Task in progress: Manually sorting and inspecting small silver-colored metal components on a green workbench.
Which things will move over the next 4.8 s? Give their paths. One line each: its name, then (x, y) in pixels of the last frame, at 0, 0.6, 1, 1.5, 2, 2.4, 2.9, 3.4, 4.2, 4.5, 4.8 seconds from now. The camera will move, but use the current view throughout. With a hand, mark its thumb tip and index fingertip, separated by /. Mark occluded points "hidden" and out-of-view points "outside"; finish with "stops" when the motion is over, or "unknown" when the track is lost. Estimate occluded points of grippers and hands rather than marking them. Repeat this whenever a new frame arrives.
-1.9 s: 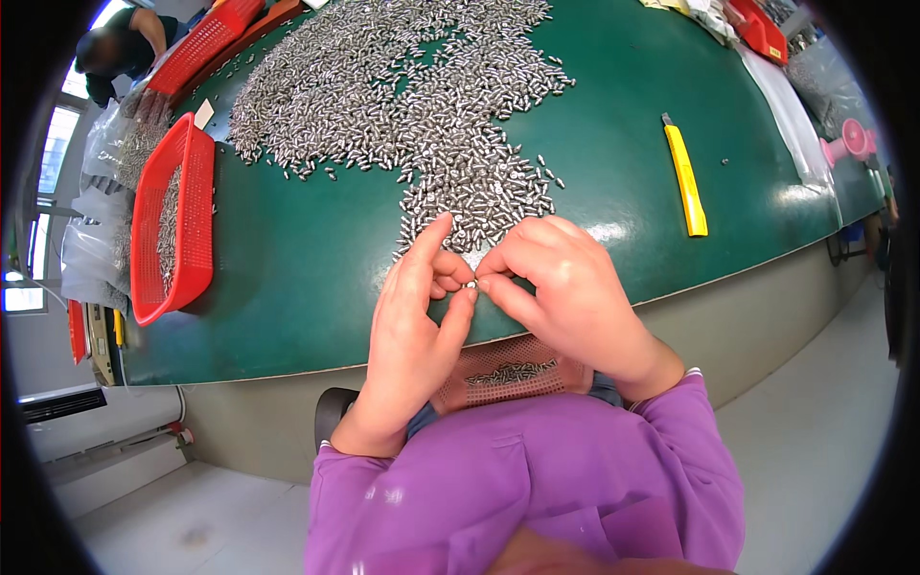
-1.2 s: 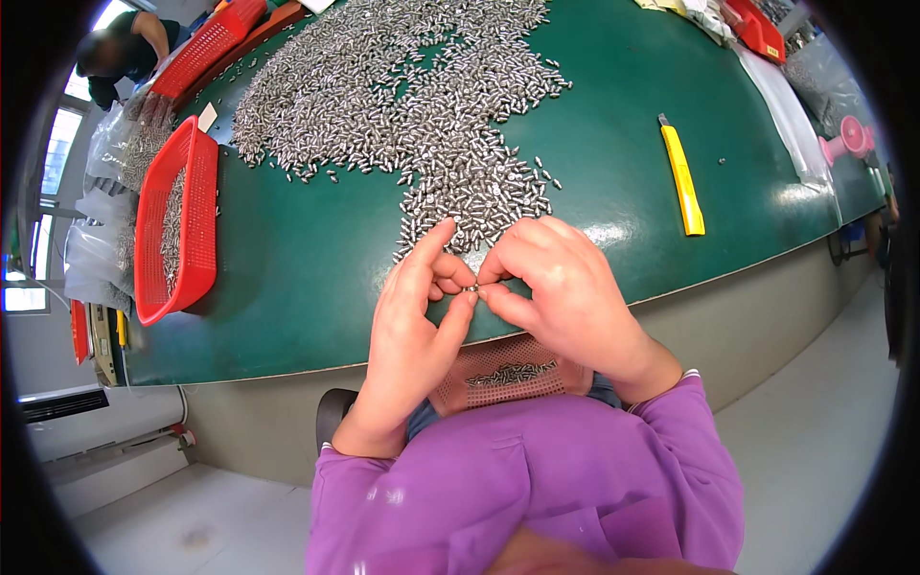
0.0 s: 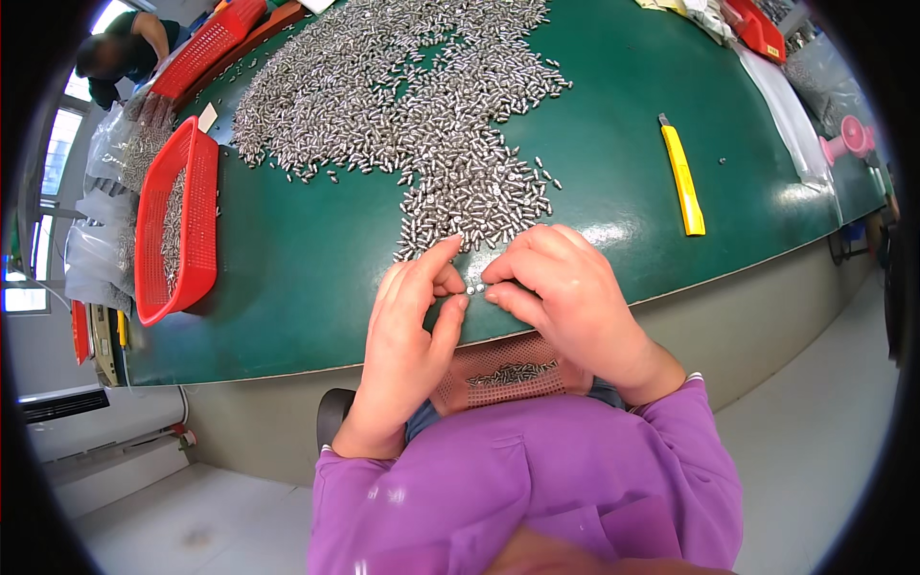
small bunch of silver metal pieces: (476, 289) (479, 286) (479, 286) (479, 286) (486, 321) hidden hidden hidden hidden hidden hidden
left hand: (455, 300)/(458, 238) (448, 299)/(431, 235) (457, 301)/(440, 222) (453, 303)/(441, 225) (464, 327)/(468, 253) (439, 281)/(415, 213) (466, 287)/(450, 210) (458, 286)/(454, 215) (456, 281)/(442, 213) (459, 288)/(434, 213) (459, 285)/(447, 215)
right hand: (500, 295)/(497, 275) (504, 294)/(498, 265) (508, 295)/(496, 264) (506, 295)/(496, 264) (502, 330)/(493, 313) (523, 261)/(521, 234) (503, 277)/(499, 258) (503, 278)/(500, 266) (496, 288)/(497, 276) (496, 285)/(496, 271) (502, 277)/(504, 267)

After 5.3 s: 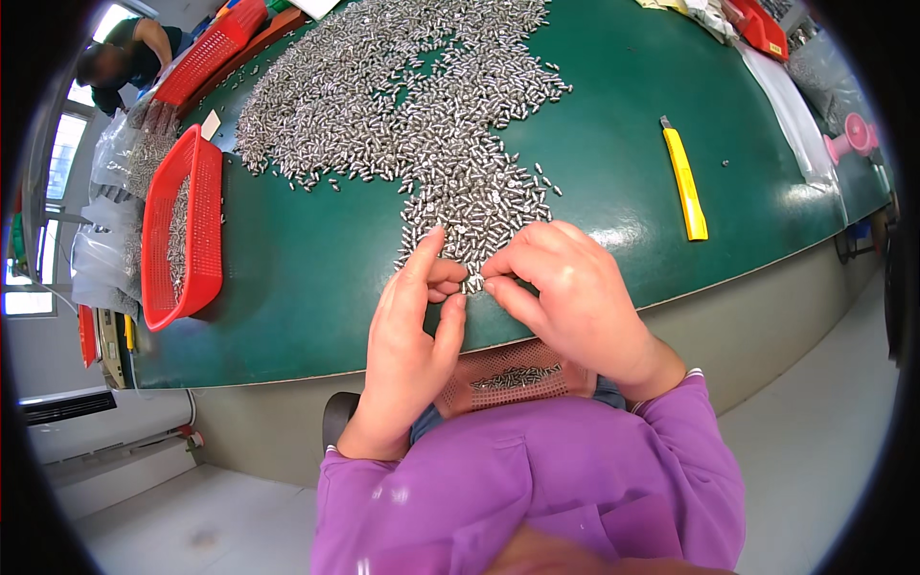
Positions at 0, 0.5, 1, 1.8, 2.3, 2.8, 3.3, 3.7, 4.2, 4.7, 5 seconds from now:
small bunch of silver metal pieces: (473, 285) (471, 287) (471, 293) (474, 292) (472, 292) (474, 290) (476, 292) (500, 361) hidden hidden hidden
left hand: (458, 298)/(436, 223) (464, 294)/(443, 225) (461, 298)/(444, 228) (464, 299)/(448, 232) (467, 301)/(451, 234) (447, 298)/(447, 232) (450, 295)/(455, 235) (458, 334)/(488, 274) (450, 296)/(445, 230) (463, 289)/(450, 221) (461, 289)/(450, 221)
right hand: (497, 285)/(502, 275) (486, 290)/(494, 276) (493, 301)/(498, 289) (492, 300)/(496, 290) (497, 299)/(494, 286) (510, 289)/(504, 277) (504, 291)/(497, 284) (524, 332)/(514, 334) (502, 277)/(494, 261) (503, 277)/(501, 262) (510, 276)/(501, 265)

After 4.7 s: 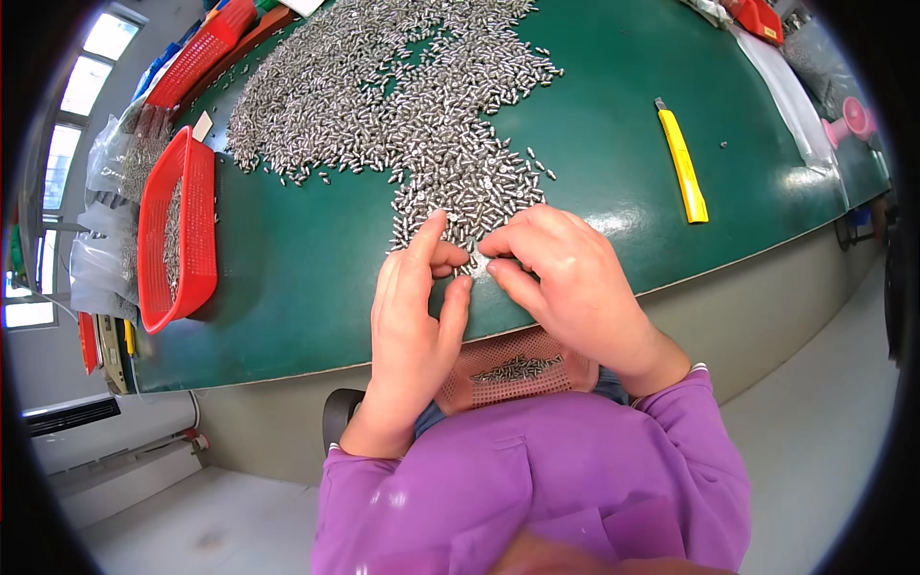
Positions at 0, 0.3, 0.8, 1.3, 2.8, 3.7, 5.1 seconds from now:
small bunch of silver metal pieces: (471, 267) (468, 268) (461, 273) (464, 276) (467, 284) (463, 281) (463, 291)
left hand: (458, 279)/(441, 209) (455, 279)/(441, 209) (452, 282)/(429, 212) (455, 281)/(443, 215) (457, 297)/(421, 211) (453, 300)/(418, 211) (456, 297)/(432, 216)
right hand: (498, 265)/(495, 250) (505, 264)/(496, 253) (499, 274)/(487, 260) (507, 284)/(503, 274) (489, 293)/(475, 267) (491, 290)/(481, 277) (487, 290)/(491, 277)

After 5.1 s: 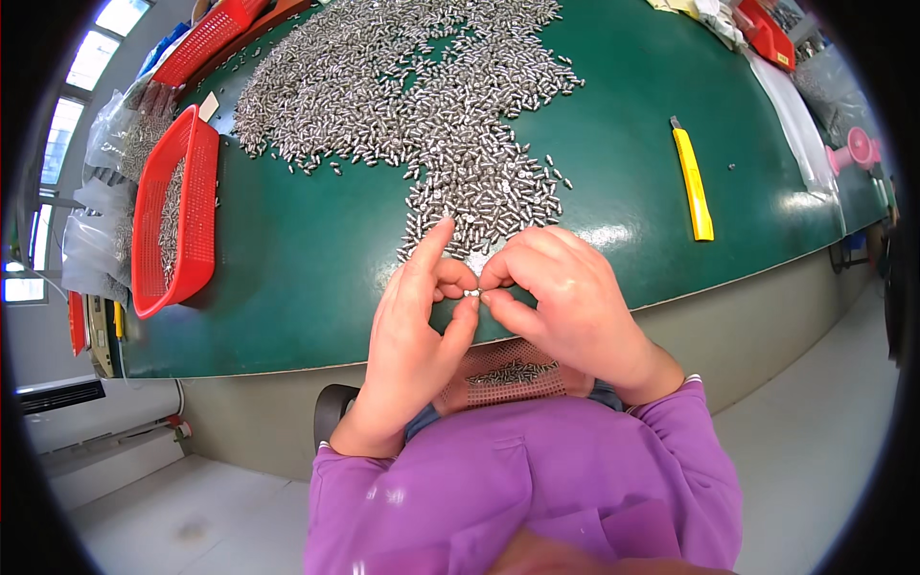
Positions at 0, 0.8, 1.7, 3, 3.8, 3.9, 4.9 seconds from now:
left hand: (463, 299)/(447, 216) (462, 296)/(447, 215) (455, 300)/(443, 215) (449, 301)/(438, 213) (456, 298)/(438, 212) (457, 297)/(438, 211) (452, 273)/(437, 196)
right hand: (496, 294)/(502, 281) (501, 290)/(504, 279) (515, 284)/(501, 263) (516, 270)/(503, 244) (500, 298)/(499, 274) (499, 298)/(498, 275) (505, 262)/(497, 249)

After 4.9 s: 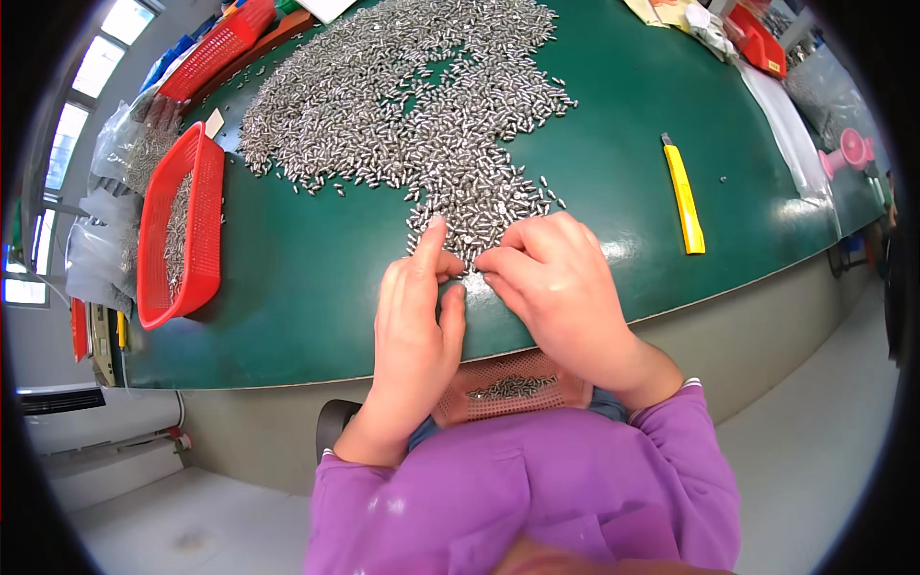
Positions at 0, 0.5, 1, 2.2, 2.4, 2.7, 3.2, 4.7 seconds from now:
small bunch of silver metal pieces: (470, 269) (468, 280) (466, 288) (465, 292) (464, 291) (465, 292) (470, 295) (473, 302)
left hand: (452, 290)/(438, 216) (454, 289)/(446, 221) (458, 298)/(450, 228) (454, 300)/(438, 228) (459, 301)/(443, 227) (458, 300)/(451, 227) (456, 308)/(431, 225) (459, 312)/(441, 228)
right hand: (503, 279)/(494, 267) (491, 289)/(486, 276) (492, 304)/(498, 300) (489, 308)/(486, 294) (490, 306)/(486, 292) (492, 304)/(490, 291) (496, 303)/(486, 281) (494, 305)/(497, 295)

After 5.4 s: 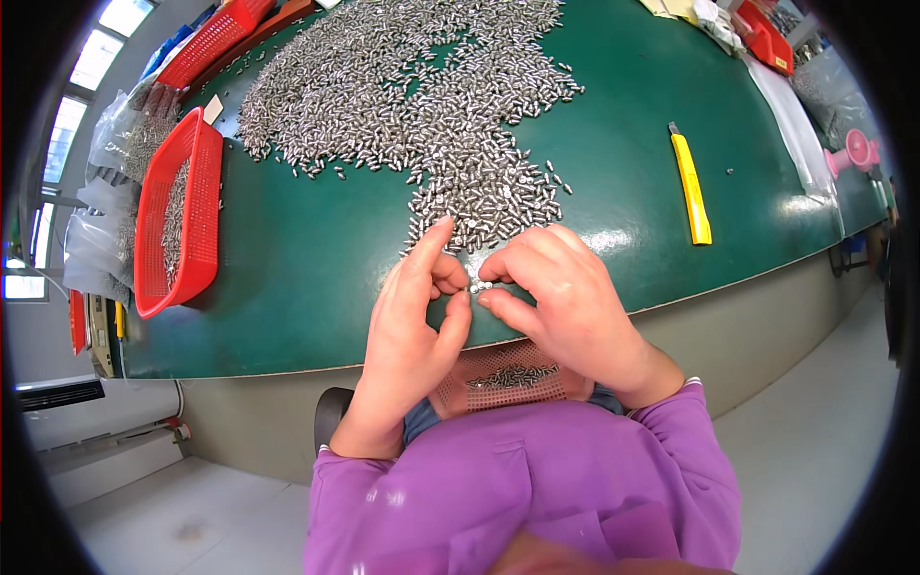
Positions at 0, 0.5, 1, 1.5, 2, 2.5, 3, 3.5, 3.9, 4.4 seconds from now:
left hand: (458, 296)/(447, 219) (447, 297)/(446, 216) (458, 301)/(459, 227) (462, 327)/(474, 257) (458, 287)/(443, 212) (461, 292)/(455, 220) (463, 295)/(452, 219) (464, 293)/(455, 219) (455, 291)/(444, 217) (436, 295)/(423, 213)
right hand: (490, 298)/(495, 278) (515, 284)/(498, 267) (511, 295)/(502, 287) (522, 331)/(507, 321) (498, 279)/(493, 261) (496, 283)/(499, 269) (503, 280)/(503, 267) (500, 286)/(507, 270) (499, 289)/(510, 275) (504, 282)/(506, 269)

